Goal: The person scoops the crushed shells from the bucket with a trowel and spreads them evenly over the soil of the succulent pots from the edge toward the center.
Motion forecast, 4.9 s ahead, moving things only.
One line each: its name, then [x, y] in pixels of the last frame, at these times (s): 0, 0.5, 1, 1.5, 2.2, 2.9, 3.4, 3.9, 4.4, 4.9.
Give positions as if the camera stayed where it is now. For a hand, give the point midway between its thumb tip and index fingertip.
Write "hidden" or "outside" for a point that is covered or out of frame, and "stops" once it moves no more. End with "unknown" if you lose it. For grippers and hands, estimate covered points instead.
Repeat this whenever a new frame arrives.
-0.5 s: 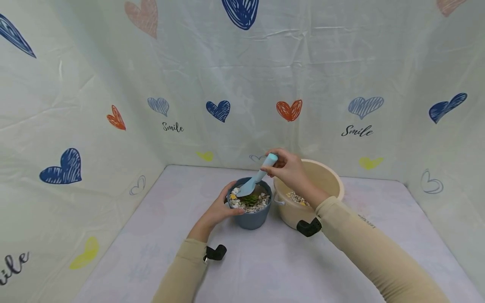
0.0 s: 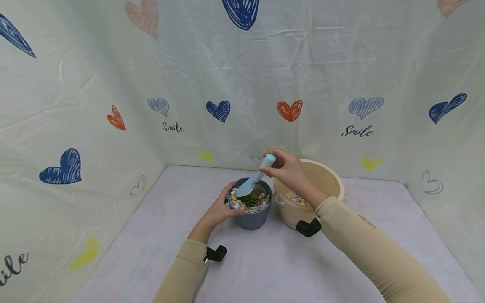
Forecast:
light blue trowel: [255, 178] [256, 177] [256, 179] [264, 174] [301, 166] [322, 176] [325, 182] [329, 176] [325, 177] [320, 179]
left hand: [238, 196] [238, 196] [238, 196] [238, 191] [238, 187] [272, 181] [296, 184] [292, 184] unknown
right hand: [259, 163] [261, 162] [262, 163] [273, 159] [318, 154] [343, 165] [343, 171] [342, 170] [332, 174] [326, 177]

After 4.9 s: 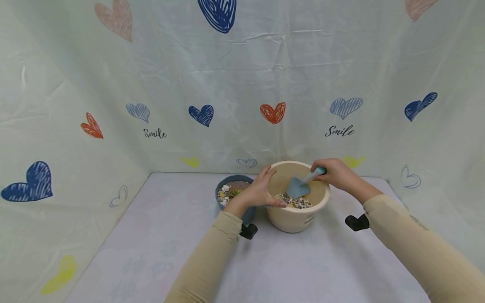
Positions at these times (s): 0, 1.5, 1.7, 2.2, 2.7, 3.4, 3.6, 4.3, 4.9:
light blue trowel: [306, 180] [304, 195] [304, 195] [301, 193] [302, 190] [304, 188] [304, 187] [304, 187] [308, 186]
right hand: [312, 178] [306, 189] [304, 190] [305, 186] [309, 180] [317, 178] [319, 177] [322, 177] [327, 176]

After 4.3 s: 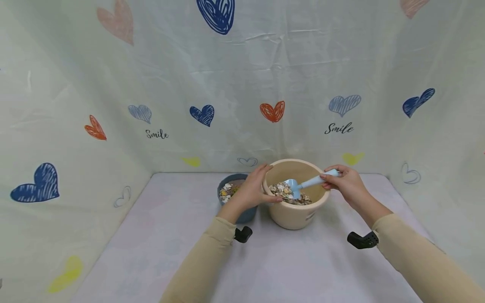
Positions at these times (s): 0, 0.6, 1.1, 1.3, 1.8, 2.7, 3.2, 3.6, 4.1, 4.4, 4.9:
light blue trowel: [305, 184] [308, 184] [312, 183] [312, 183] [314, 185] [307, 185] [294, 185] [283, 185] [273, 187] [268, 188] [259, 186]
blue pot with succulent: [239, 200] [239, 200] [239, 200] [239, 200] [239, 201] [239, 202] [239, 203] [238, 205] [239, 207] stops
left hand: [275, 184] [249, 183] [232, 189] [229, 190] [229, 190] [228, 192] [227, 195] [226, 198] [228, 202] [228, 203] [228, 208]
right hand: [322, 174] [326, 173] [332, 172] [333, 174] [334, 176] [329, 176] [315, 175] [304, 176] [293, 177] [287, 177] [277, 175]

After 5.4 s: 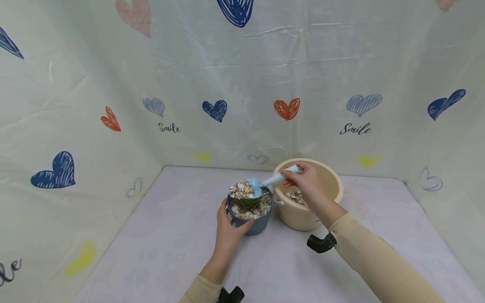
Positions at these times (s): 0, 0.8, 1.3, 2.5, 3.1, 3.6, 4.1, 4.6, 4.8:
light blue trowel: [264, 183] [264, 188] [263, 192] [262, 192] [260, 191] stops
left hand: [236, 211] [235, 204] stops
right hand: [282, 170] [281, 173] [277, 178] [272, 176] [269, 174] [267, 172] stops

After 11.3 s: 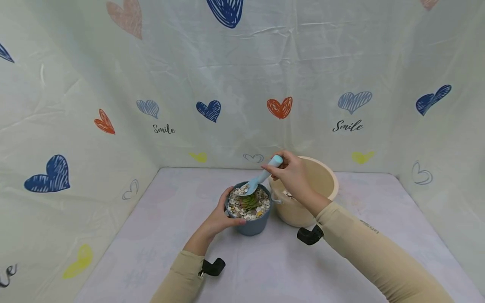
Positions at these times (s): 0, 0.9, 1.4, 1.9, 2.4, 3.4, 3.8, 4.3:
light blue trowel: [259, 178] [259, 180] [262, 178] [262, 179] [259, 179] [262, 177] [269, 173] [288, 171]
right hand: [265, 164] [266, 166] [268, 164] [268, 165] [265, 166] [267, 163] [275, 159] [299, 160]

